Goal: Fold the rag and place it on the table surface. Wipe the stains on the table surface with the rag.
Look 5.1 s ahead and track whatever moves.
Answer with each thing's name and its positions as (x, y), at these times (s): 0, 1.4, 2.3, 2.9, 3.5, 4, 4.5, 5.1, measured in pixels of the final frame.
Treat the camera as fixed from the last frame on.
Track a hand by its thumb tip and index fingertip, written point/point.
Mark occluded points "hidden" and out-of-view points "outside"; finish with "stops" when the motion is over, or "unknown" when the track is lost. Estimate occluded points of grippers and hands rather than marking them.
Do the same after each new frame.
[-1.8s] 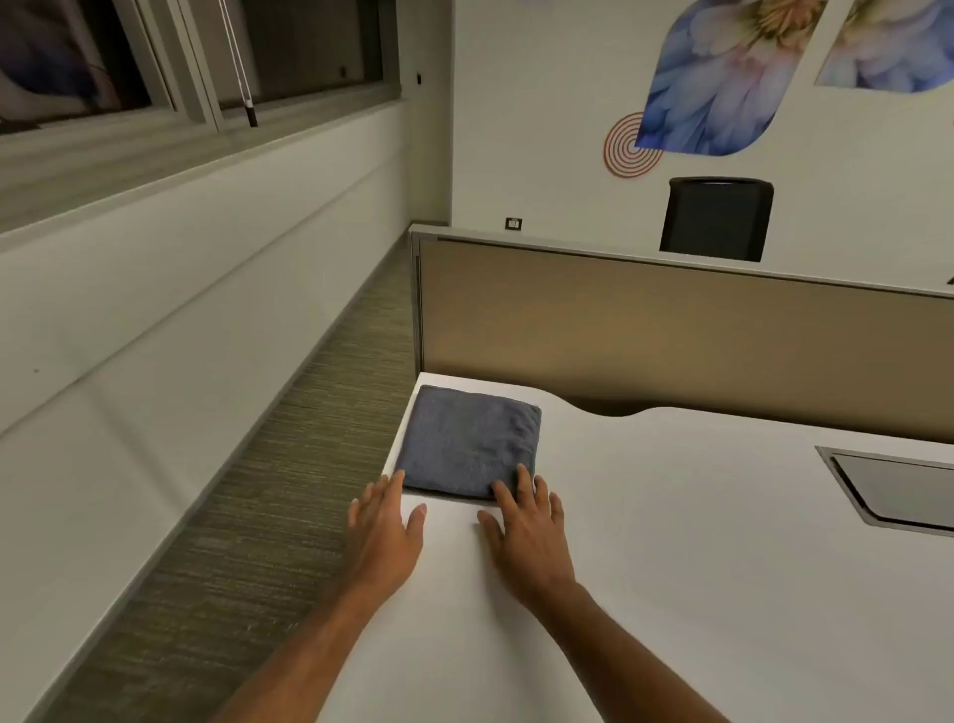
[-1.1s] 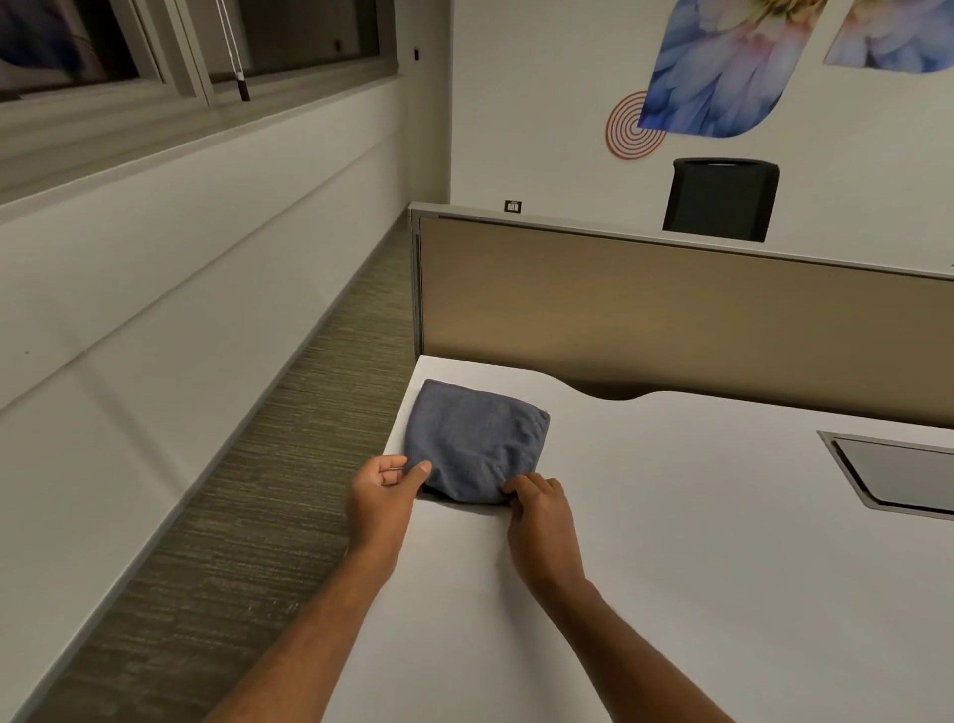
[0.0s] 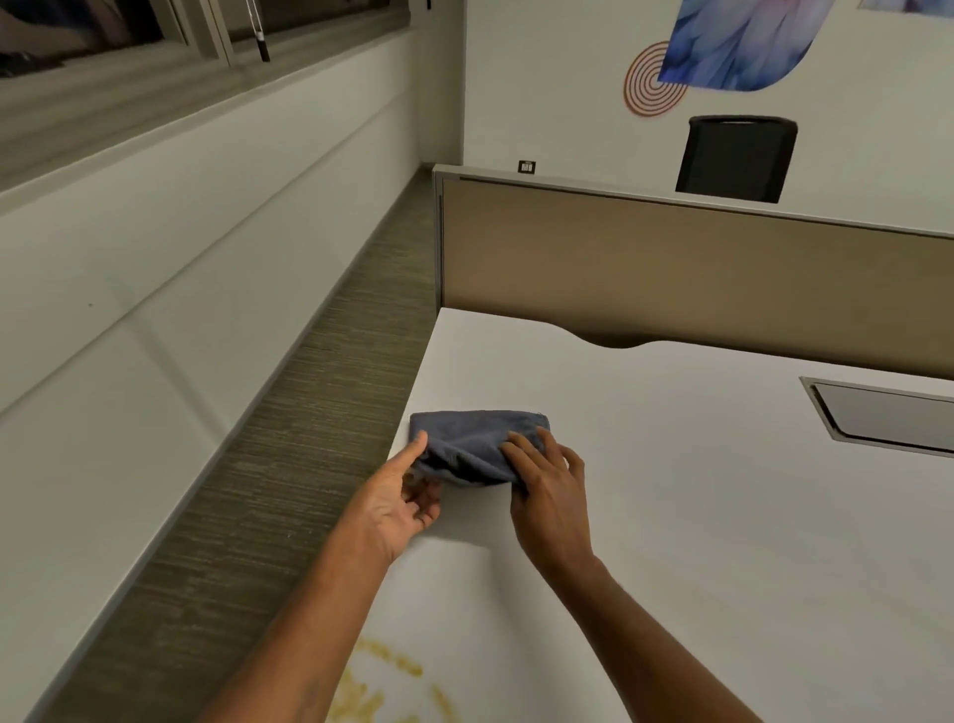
blue-gray rag: (477, 446) outside outside outside outside outside outside outside
left hand: (436, 438)/(436, 458) outside outside outside outside outside outside outside
right hand: (520, 477)/(506, 445) outside outside outside outside outside outside outside

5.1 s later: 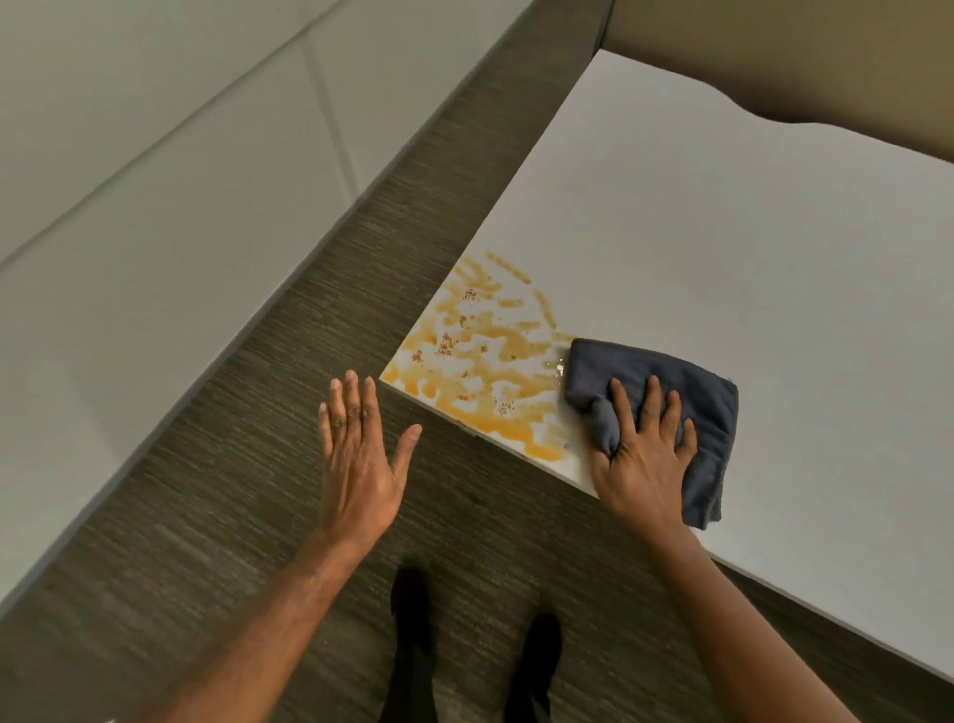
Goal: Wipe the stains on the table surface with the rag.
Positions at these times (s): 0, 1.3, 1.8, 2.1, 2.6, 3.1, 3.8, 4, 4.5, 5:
blue-gray rag: (653, 425) (541, 429) (599, 429) (492, 392) (519, 387) (452, 385) (440, 370) (496, 379) (452, 348) (522, 342)
left hand: (415, 431)/(363, 382) (421, 429)/(372, 380) (411, 427)/(362, 381) (401, 421)/(355, 377) (397, 413)/(354, 370) (380, 415)/(338, 369) (375, 396)/(335, 353) (383, 394)/(345, 349) (374, 395)/(344, 352) (398, 398)/(376, 353)
right hand: (595, 433)/(619, 382) (487, 469)/(480, 401) (547, 442)/(559, 382) (440, 417)/(445, 356) (465, 401)/(482, 341) (414, 415)/(407, 363) (398, 398)/(394, 349) (463, 403)/(465, 348) (392, 367)/(398, 322) (482, 356)/(494, 307)

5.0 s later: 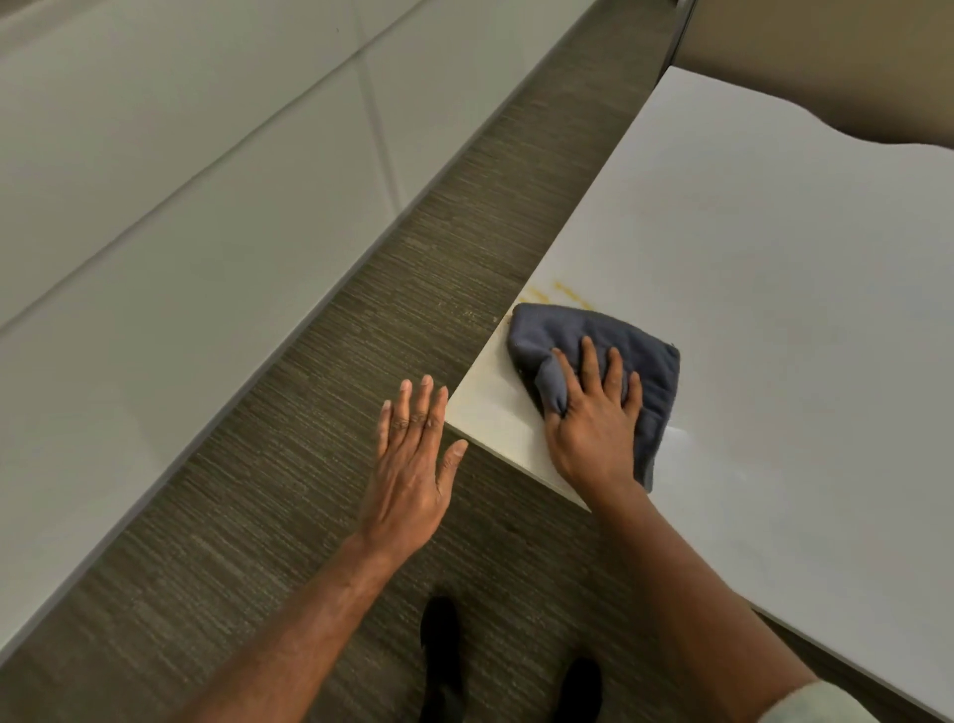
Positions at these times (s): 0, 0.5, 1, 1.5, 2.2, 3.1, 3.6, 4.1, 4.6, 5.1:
blue-gray rag: (596, 383) (634, 409) (607, 402) (648, 367) (613, 353) (627, 334) (577, 348) (545, 345) (607, 319) (639, 400)
left hand: (461, 441)/(437, 389) (472, 449)/(448, 396) (480, 454)/(446, 399) (482, 453)/(448, 398) (493, 460)/(479, 401) (492, 473)/(478, 408) stops
right hand: (551, 396)/(565, 343) (588, 430)/(602, 373) (551, 426)/(565, 366) (583, 376)/(605, 326) (556, 365)/(571, 313) (578, 340)/(602, 293) (537, 366)/(546, 315) (500, 368)/(501, 321) (550, 326)/(566, 280) (592, 420)/(602, 362)

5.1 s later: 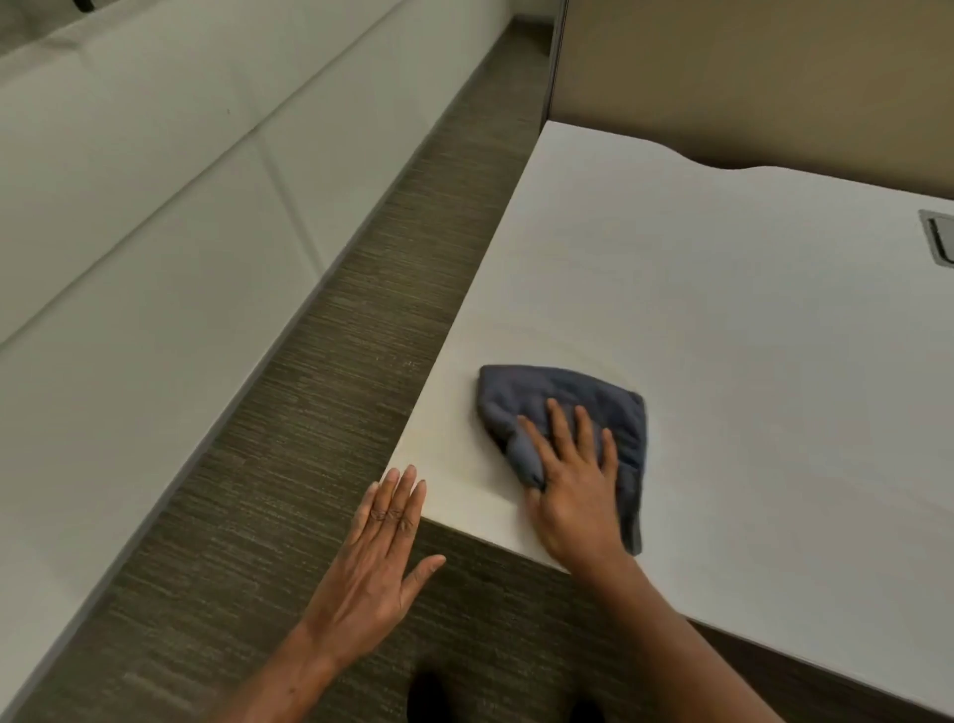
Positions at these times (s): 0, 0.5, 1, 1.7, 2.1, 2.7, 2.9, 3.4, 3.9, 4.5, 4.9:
blue-gray rag: (568, 441) (506, 440) (576, 517) (699, 488) (692, 430) (607, 366) (557, 352) (457, 422) (484, 486) (624, 530) (656, 587)
left hand: (439, 552)/(414, 480) (445, 551)/(412, 477) (451, 555)/(418, 477) (445, 550)/(417, 474) (448, 548)/(418, 473) (445, 545)/(420, 472) (443, 544)/(419, 472) (414, 520)/(377, 448) (400, 530)/(359, 457) (475, 642)/(413, 569) outside/(437, 665)
right hand: (528, 470)/(527, 410) (447, 472)/(452, 412) (534, 567)/(523, 486) (640, 488)/(666, 435) (627, 425)/(660, 385) (550, 368)/(569, 326) (500, 356)/(517, 316) (403, 452)/(401, 399) (453, 526)/(436, 468) (631, 546)/(594, 515) (664, 618)/(628, 569)

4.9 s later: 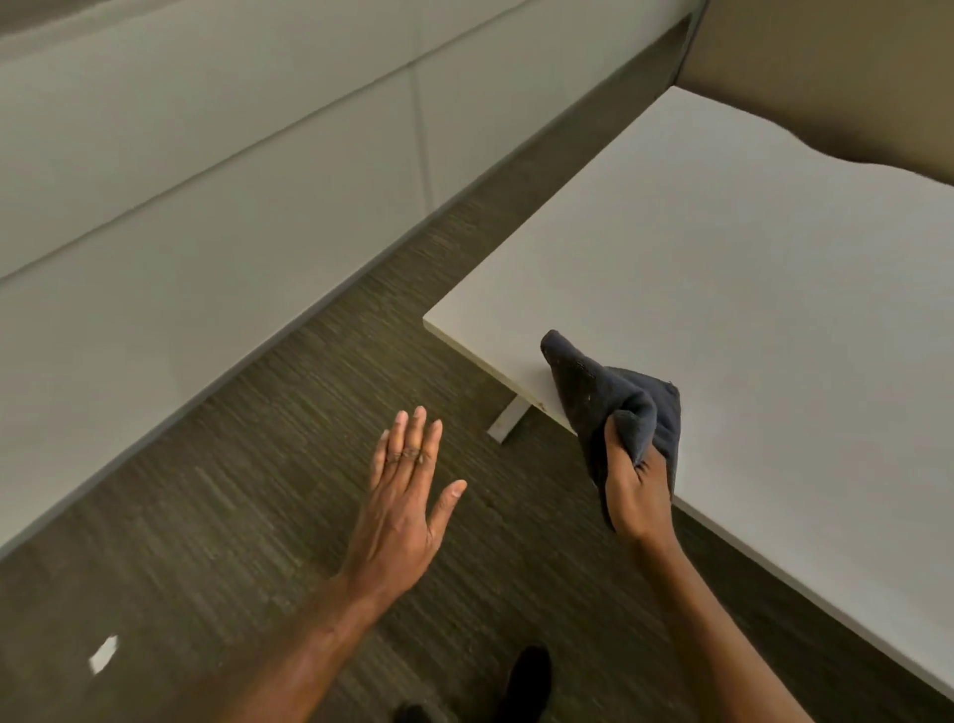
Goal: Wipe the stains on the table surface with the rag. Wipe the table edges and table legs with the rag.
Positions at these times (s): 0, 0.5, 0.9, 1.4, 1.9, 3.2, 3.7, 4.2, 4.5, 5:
blue-gray rag: (619, 414) (663, 464) (667, 497) (654, 493) (636, 476) (553, 419) (505, 393) (457, 358) (435, 343) (395, 342)
left hand: (460, 481)/(433, 420) (451, 531)/(423, 466) (476, 563)/(442, 506) (485, 546)/(441, 498) (491, 508)/(448, 463) (459, 465)/(419, 426) (444, 438)/(407, 398) (413, 427)/(376, 390) (400, 421)/(364, 386) (372, 428)/(336, 395)
right hand: (613, 414)/(603, 415) (654, 476)/(677, 453) (648, 518)/(678, 474) (608, 527)/(620, 471) (585, 514)/(600, 454) (533, 451)/(520, 403) (487, 424)/(476, 376) (440, 387)/(428, 342) (421, 372)/(408, 327) (374, 361)/(366, 321)

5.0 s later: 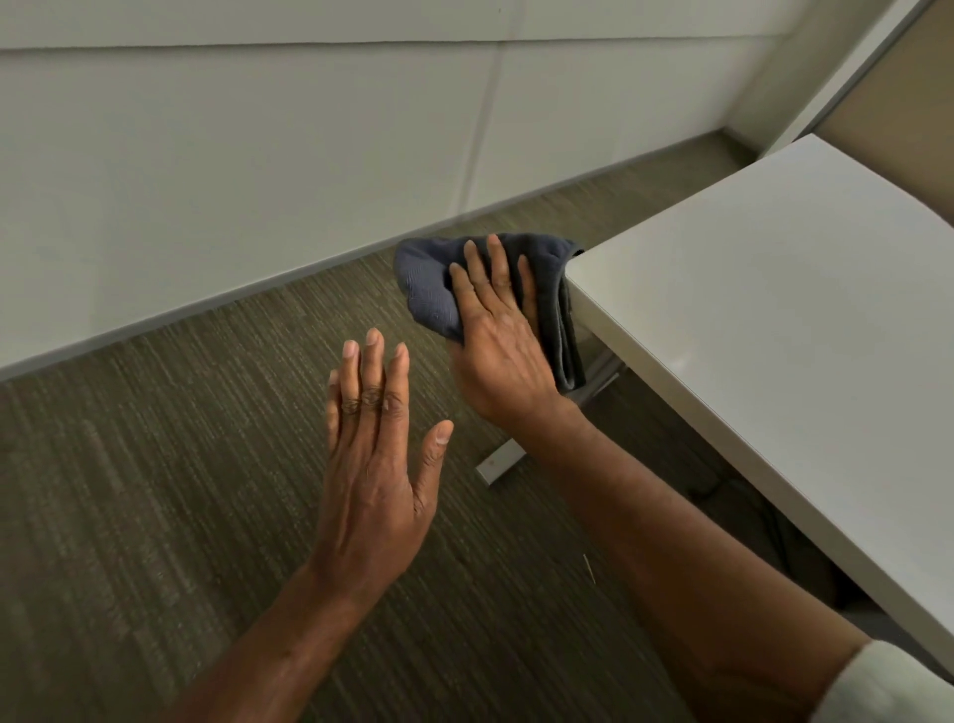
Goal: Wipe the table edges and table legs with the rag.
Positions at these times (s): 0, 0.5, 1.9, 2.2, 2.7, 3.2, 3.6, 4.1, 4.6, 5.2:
blue-gray rag: (493, 297) (407, 388) (755, 177) (722, 212) (703, 212) (662, 196) (582, 171) (580, 236) (628, 222) (676, 177)
left hand: (444, 417)/(394, 346) (404, 429)/(358, 361) (513, 297)/(466, 231) (512, 305)/(469, 247) (501, 280)/(472, 232) (477, 248)/(456, 217) (460, 257)/(448, 224) (463, 247)/(452, 225) (474, 258)/(461, 225) (502, 257)/(488, 232)
right hand: (454, 317)/(457, 254) (449, 365)/(427, 367) (756, 201)/(741, 167) (741, 195)/(736, 179) (727, 212)/(725, 190) (662, 188)/(655, 223) (572, 217)/(559, 169) (545, 278)/(533, 267) (614, 257)/(595, 227) (669, 176)/(668, 150)

